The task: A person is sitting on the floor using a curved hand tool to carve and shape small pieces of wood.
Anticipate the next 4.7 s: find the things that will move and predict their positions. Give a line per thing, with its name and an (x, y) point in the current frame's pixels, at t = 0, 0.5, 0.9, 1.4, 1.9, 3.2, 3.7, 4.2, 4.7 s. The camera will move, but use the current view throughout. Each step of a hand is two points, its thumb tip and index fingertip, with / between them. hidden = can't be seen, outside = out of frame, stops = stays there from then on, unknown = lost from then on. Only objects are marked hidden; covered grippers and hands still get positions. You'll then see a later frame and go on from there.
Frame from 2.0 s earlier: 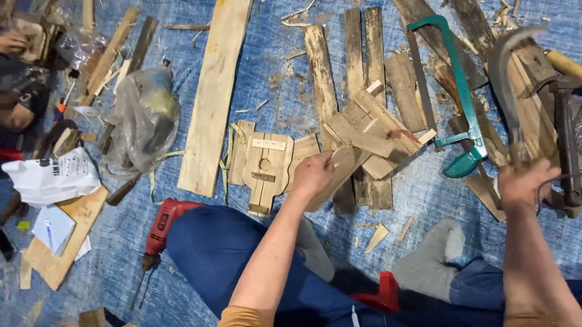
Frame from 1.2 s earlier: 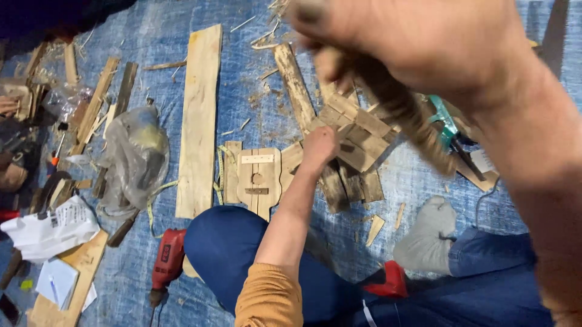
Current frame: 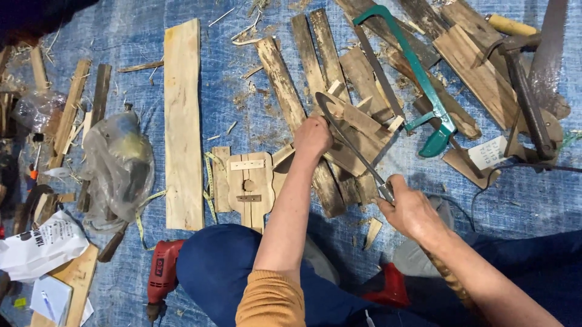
curved billhook with wooden handle: (387, 193) (389, 184) (389, 196) (384, 191) (380, 193) (379, 188) (365, 155) (410, 167) (424, 159)
wide light wooden board: (305, 147) (306, 153) (304, 149) (306, 152) (304, 150) (300, 147) (320, 133) (327, 135) (344, 143)
left hand: (326, 130)/(322, 129) (330, 131)/(329, 131) (323, 127)/(325, 128) (325, 133)/(326, 135) (318, 133)/(321, 133) (319, 125)/(319, 124) (319, 121)/(326, 125) (319, 135)/(321, 119) (327, 156)/(312, 141)
right hand: (381, 203)/(389, 192) (386, 195)/(391, 188) (383, 206)/(389, 199) (378, 201)/(382, 192) (375, 198)/(381, 187) (375, 196)/(380, 188) (355, 163)/(364, 150) (399, 181)/(398, 175) (409, 169)/(415, 148)

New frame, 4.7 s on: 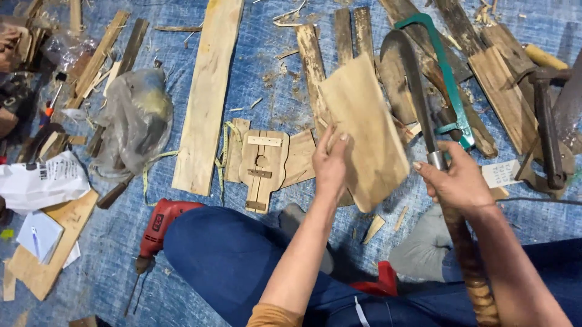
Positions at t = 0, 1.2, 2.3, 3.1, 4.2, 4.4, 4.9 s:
curved billhook with wooden handle: (437, 162) (423, 234) (407, 217) (396, 224) stops
wide light wooden board: (364, 132) (352, 179) (358, 191) (345, 192) (342, 179) (338, 177) (342, 182)
left hand: (345, 140)/(332, 124) (342, 166)/(346, 155) (347, 179)/(355, 163) (333, 180)/(344, 170) (328, 179)/(340, 163) (328, 177)/(340, 161) (332, 177)/(338, 167)
right hand: (421, 168)/(430, 150) (404, 212)/(398, 194) (392, 201)/(378, 144) (369, 208)/(371, 149) (367, 209)/(377, 149) (368, 205)/(374, 147) (369, 201)/(369, 148)

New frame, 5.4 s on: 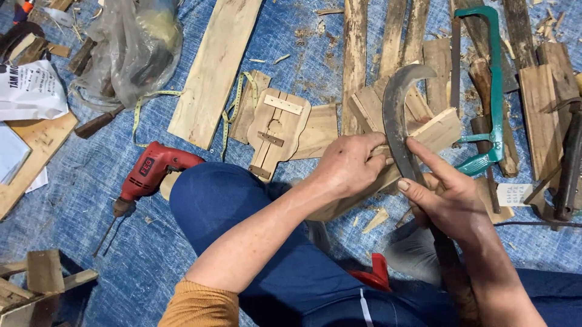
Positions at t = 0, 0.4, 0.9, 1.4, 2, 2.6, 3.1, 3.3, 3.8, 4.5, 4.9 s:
curved billhook with wooden handle: (431, 218) (441, 215) (459, 227) (445, 223) (469, 221) (465, 220) (464, 223) (452, 223) (479, 210) (443, 224) (475, 217)
wide light wooden board: (386, 166) (393, 169) (397, 164) (392, 163) (390, 161) (387, 182) (389, 166) (386, 164) (379, 164) (377, 159) (376, 160)
left hand: (377, 158)/(390, 143) (392, 158)/(401, 154) (390, 165)/(395, 157) (386, 167)/(386, 164) (380, 163)/(385, 158) (384, 173)/(391, 166) (378, 169)/(385, 157) (377, 171)/(381, 165) (374, 166)/(378, 165) (371, 162)/(376, 158) (371, 160)/(372, 162)
right hand: (405, 190)/(408, 142) (414, 184)/(423, 137) (432, 195)/(458, 135) (414, 191)/(425, 144) (447, 184)/(480, 124) (436, 178)/(455, 130) (436, 184)/(465, 125) (419, 188)/(449, 128) (453, 176)/(472, 129) (415, 189)/(435, 138) (447, 179)/(465, 139)

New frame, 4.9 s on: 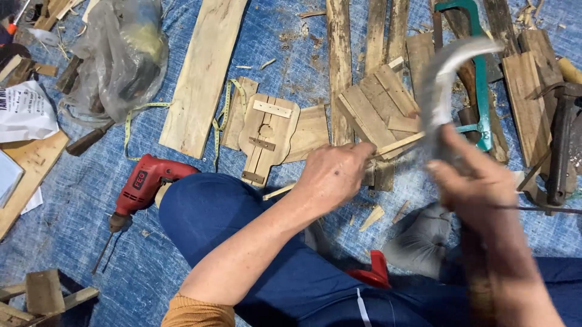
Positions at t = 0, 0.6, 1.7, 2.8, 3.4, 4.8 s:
curved billhook with wooden handle: (466, 209) (457, 199) (459, 245) (498, 200) (414, 228) (458, 199)
wide light wooden board: (364, 159) (363, 156) (404, 138) (379, 107) (411, 147) (389, 162)
left hand: (359, 159)/(360, 160) (352, 154)/(358, 153) (324, 105)/(334, 81) (325, 141)/(312, 134) (347, 162)/(346, 156) (344, 163)/(341, 159)
right hand: (436, 173)/(450, 132) (437, 163)/(446, 119) (463, 181)/(449, 180) (501, 158)/(494, 138) (378, 203)/(396, 141) (445, 157)/(456, 116)

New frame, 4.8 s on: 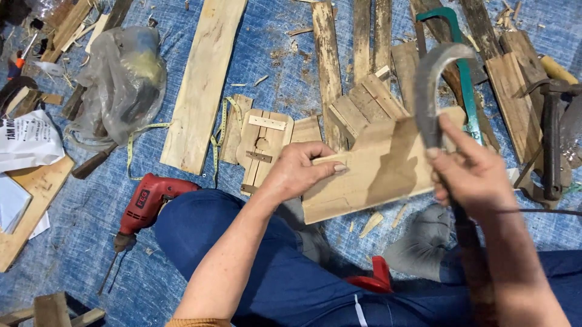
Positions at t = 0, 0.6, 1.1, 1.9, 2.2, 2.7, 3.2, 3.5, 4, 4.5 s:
curved billhook with wooden handle: (453, 198) (486, 208) (504, 209) (487, 211) (469, 212) (482, 214) (427, 203) (401, 211) (396, 211) (394, 214)
wide light wooden board: (382, 165) (385, 170) (384, 135) (375, 109) (353, 102) (377, 111) (360, 144) (357, 143) (367, 157) (368, 163)
left hand: (338, 169)/(336, 166) (345, 185)/(338, 168) (327, 140)/(327, 148) (321, 132)/(324, 124) (306, 127)/(310, 123) (335, 143)/(324, 138) (339, 146)/(338, 139) (333, 143)/(333, 131) (340, 146)/(339, 144) (350, 160)/(344, 158)
right hand: (435, 157)/(444, 117) (496, 127)/(481, 174) (520, 129)/(482, 119) (495, 136)/(465, 122) (466, 140)/(441, 140) (490, 143)/(462, 143) (405, 159)/(398, 137) (366, 165)/(376, 140) (360, 165)/(371, 146) (362, 172)/(376, 150)

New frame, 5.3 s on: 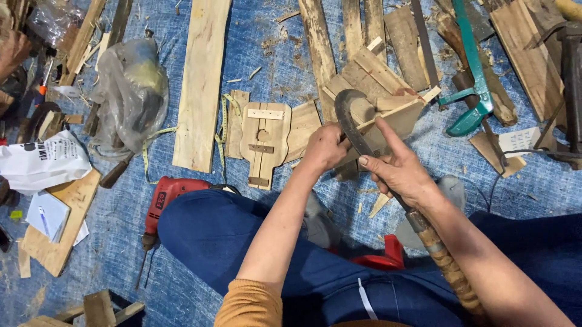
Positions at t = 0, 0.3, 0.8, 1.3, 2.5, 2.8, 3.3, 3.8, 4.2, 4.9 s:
curved billhook with wooden handle: (406, 207) (406, 209) (405, 209) (400, 210) (337, 182) (338, 182) (324, 176) (324, 172) (323, 173) (332, 168)
wide light wooden board: (368, 138) (362, 138) (307, 157) (292, 158) (285, 162) (284, 162) (282, 162) (285, 164) (286, 162) (285, 168)
left hand: (348, 138)/(341, 144) (348, 139)/(340, 143) (306, 148)/(311, 149) (297, 147)/(295, 143) (285, 153)/(285, 155) (285, 155)/(285, 156) (286, 155)/(287, 157) (288, 156)/(290, 157) stops
right hand: (360, 159)/(379, 121) (357, 163)/(374, 122) (368, 164)/(364, 150) (374, 195)/(356, 161) (331, 183)/(331, 184) (327, 187)/(330, 187) (319, 174)/(321, 167) (321, 173)/(323, 164) (320, 174)/(323, 174) (324, 169)/(328, 166)

